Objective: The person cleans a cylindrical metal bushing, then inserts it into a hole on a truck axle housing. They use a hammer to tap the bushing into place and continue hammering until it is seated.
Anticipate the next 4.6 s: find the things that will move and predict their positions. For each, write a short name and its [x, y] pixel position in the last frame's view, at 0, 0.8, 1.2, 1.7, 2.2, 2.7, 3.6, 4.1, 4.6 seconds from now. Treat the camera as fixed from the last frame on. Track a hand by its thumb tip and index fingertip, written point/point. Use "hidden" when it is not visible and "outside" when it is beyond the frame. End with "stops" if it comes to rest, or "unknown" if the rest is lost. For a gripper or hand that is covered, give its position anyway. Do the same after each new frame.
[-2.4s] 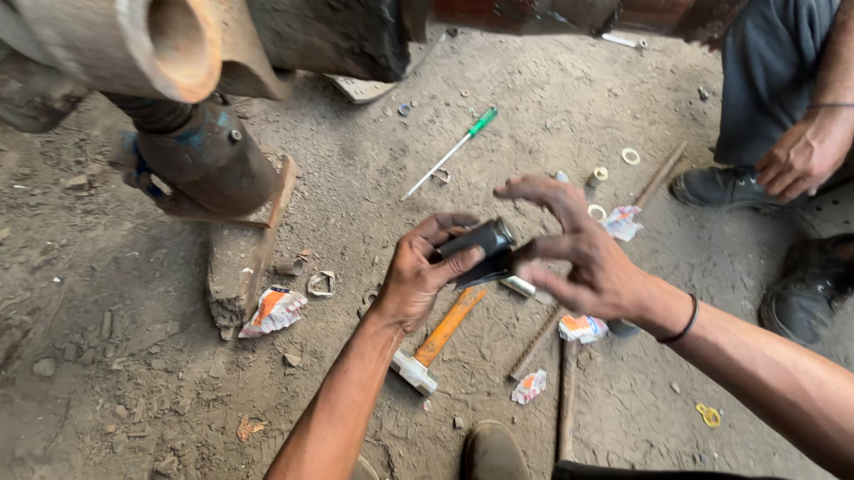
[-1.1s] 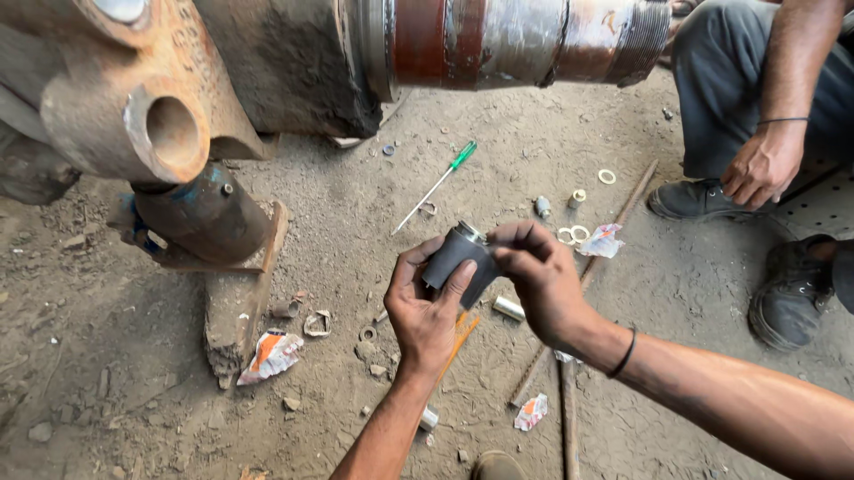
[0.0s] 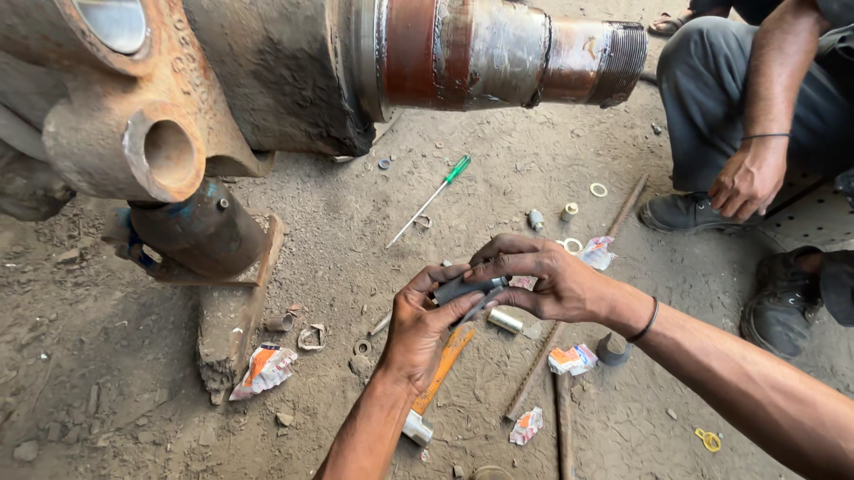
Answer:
shiny cylindrical metal bushing: [470, 288] [467, 278] [464, 268] [452, 287] [436, 293] [419, 299] [415, 301] [412, 294] [424, 316]
dark curled sandpaper piece: [466, 293] [462, 282] [462, 279] [451, 293] [450, 327] [439, 309] [447, 315] [427, 298] [443, 328]
left hand: [472, 298]/[466, 272] [452, 274]/[465, 269] [455, 288]/[449, 266] [470, 294]/[438, 286] [450, 299]/[426, 307] [421, 264]/[408, 289] [423, 274]/[400, 299] [410, 261]/[398, 272] [417, 292]/[400, 298]
right hand: [492, 308]/[470, 280] [483, 301]/[471, 238] [465, 279]/[455, 259] [452, 313]/[451, 295] [441, 358]/[457, 336] [427, 349]/[451, 340] [428, 349]/[442, 352] [425, 307]/[442, 299] [420, 338]/[439, 337]

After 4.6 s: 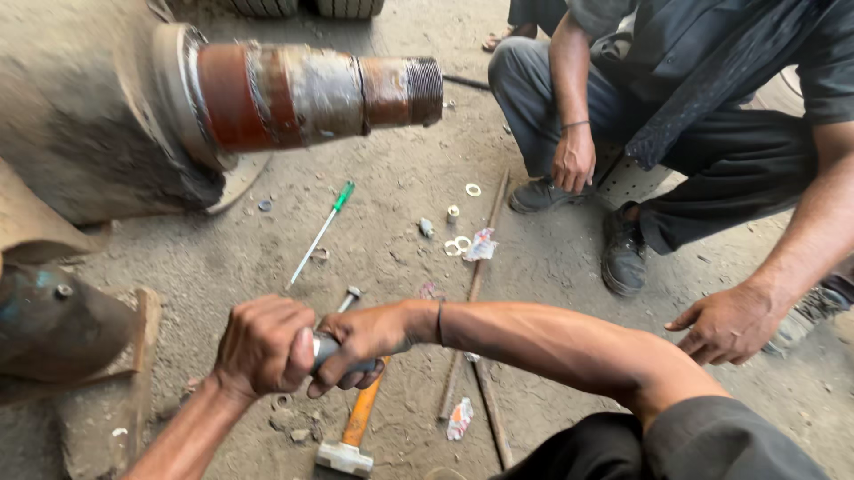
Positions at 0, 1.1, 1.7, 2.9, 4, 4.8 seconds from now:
shiny cylindrical metal bushing: [315, 348] hidden hidden [300, 325] hidden hidden
dark curled sandpaper piece: [339, 355] [334, 313] [335, 317] [310, 327] hidden [379, 360]
left hand: [300, 327]/[289, 338] [307, 291]/[306, 319] [312, 290]/[312, 322] [302, 301]/[304, 330] [291, 276]/[308, 302] [343, 330]/[318, 350]
right hand: [317, 371]/[337, 365] [339, 336]/[347, 327] [340, 328]/[345, 315] [323, 322]/[315, 305] [341, 305]/[336, 295] [341, 381]/[342, 379]

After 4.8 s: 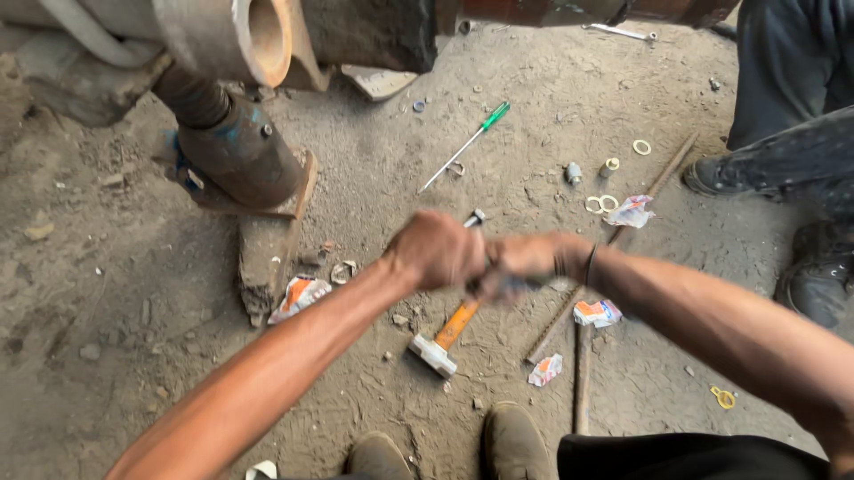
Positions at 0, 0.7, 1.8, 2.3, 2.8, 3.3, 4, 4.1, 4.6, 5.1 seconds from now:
dark curled sandpaper piece: [510, 281] [509, 310] [473, 253] [490, 279] [508, 307] [527, 336] [532, 363] [531, 358] [523, 337] hidden
left hand: [473, 243]/[443, 255] [474, 291]/[450, 283] [461, 220]/[461, 217] [448, 171]/[451, 186] [438, 188]/[451, 211] [495, 308]/[510, 291] [506, 370]/[506, 339] [480, 277]/[473, 270] [486, 324]/[497, 296] [450, 191]/[458, 195]
right hand: [469, 288]/[468, 287] [463, 320]/[477, 319] [458, 283]/[460, 281] [474, 213]/[477, 194] [469, 222]/[477, 210] [486, 358]/[485, 346] [485, 350]/[472, 341] [473, 315]/[466, 306] [453, 288]/[449, 310] [464, 236]/[463, 215]

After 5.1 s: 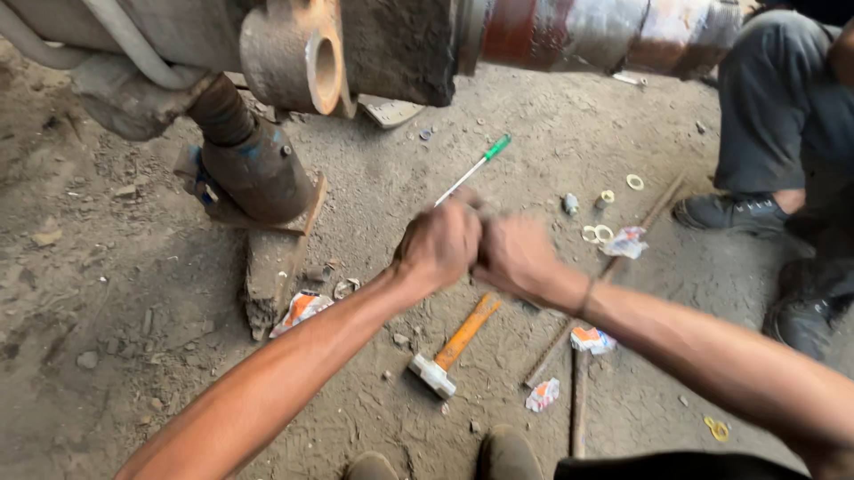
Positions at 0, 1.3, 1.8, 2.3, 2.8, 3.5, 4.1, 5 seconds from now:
shiny cylindrical metal bushing: hidden hidden hidden [493, 405] [449, 276] [471, 303] [459, 283] [443, 219]
dark curled sandpaper piece: hidden hidden hidden hidden [515, 356] [523, 354] [528, 413] [528, 413]
left hand: [466, 217]/[472, 221] [461, 203]/[465, 223] [449, 236]/[456, 245] [517, 433]/[515, 383] [423, 234]/[449, 210] [431, 255]/[467, 211] [422, 242]/[453, 221] [417, 223]/[458, 218]
right hand: [477, 259]/[477, 239] [479, 250]/[473, 219] [487, 273]/[476, 247] [506, 443]/[507, 436] [506, 391]/[514, 380] [529, 382]/[515, 347] [465, 333]/[459, 298] [451, 277]/[447, 218]

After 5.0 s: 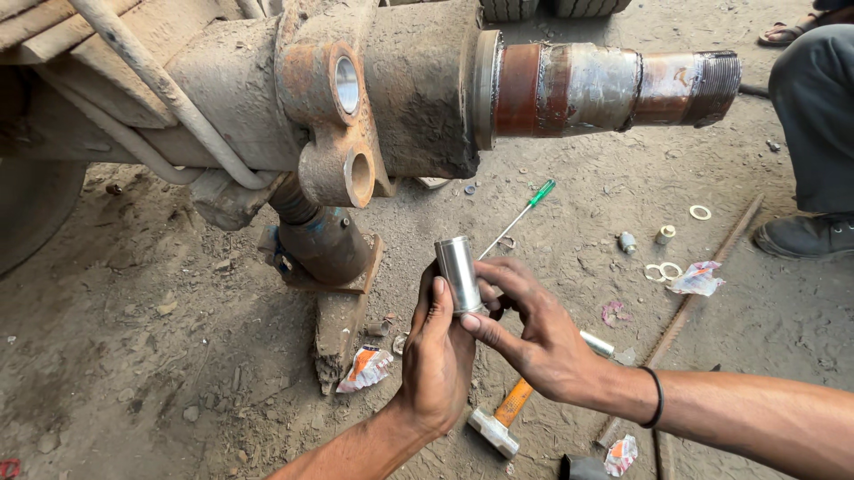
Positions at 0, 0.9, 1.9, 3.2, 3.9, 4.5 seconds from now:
shiny cylindrical metal bushing: [458, 276] [465, 248] [420, 61] [394, 70] [390, 76] [390, 76]
left hand: [433, 282]/[470, 274] [451, 265]/[455, 221] [342, 178]/[287, 126] [335, 189]/[290, 143] [344, 187]/[300, 139] [344, 186]/[302, 141]
right hand: [468, 328]/[466, 273] [491, 298]/[497, 240] [445, 98]/[471, 37] [396, 93]/[424, 25] [366, 103]/[380, 52] [361, 62]/[396, 72]

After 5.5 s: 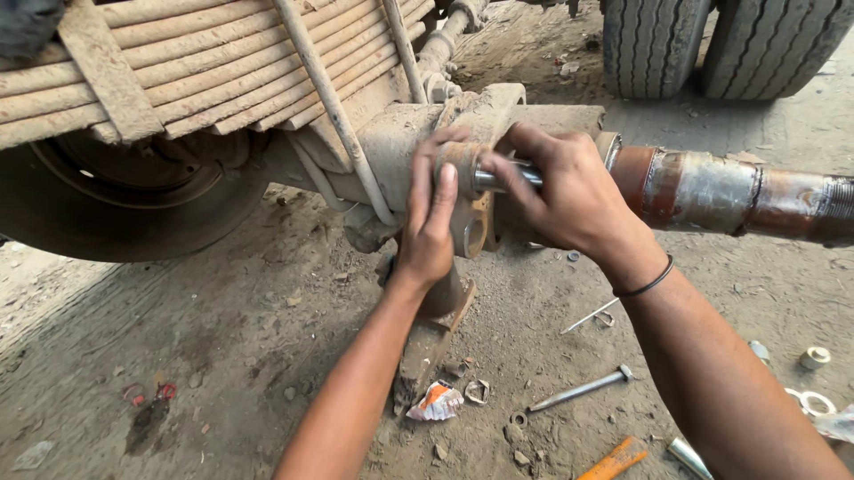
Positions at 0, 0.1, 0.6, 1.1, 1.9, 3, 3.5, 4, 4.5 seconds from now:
shiny cylindrical metal bushing: [514, 176] [517, 177] [517, 173] [512, 173] [527, 171] [556, 363] [510, 385] [532, 400] [522, 397]
left hand: [447, 169]/[452, 133] [447, 169]/[463, 127] [446, 168]/[464, 132] [445, 170]/[462, 137] [451, 165]/[458, 123] [539, 346]/[555, 349] [506, 355]/[522, 368] [535, 368]/[545, 388] [526, 366]/[534, 381]
right hand: [488, 160]/[507, 165] [486, 182]/[507, 152] [486, 190]/[506, 167] [507, 124]/[510, 152] [485, 173]/[518, 162] [565, 333]/[572, 345] [696, 291]/[761, 231] [696, 291]/[744, 225] [688, 292]/[758, 226]

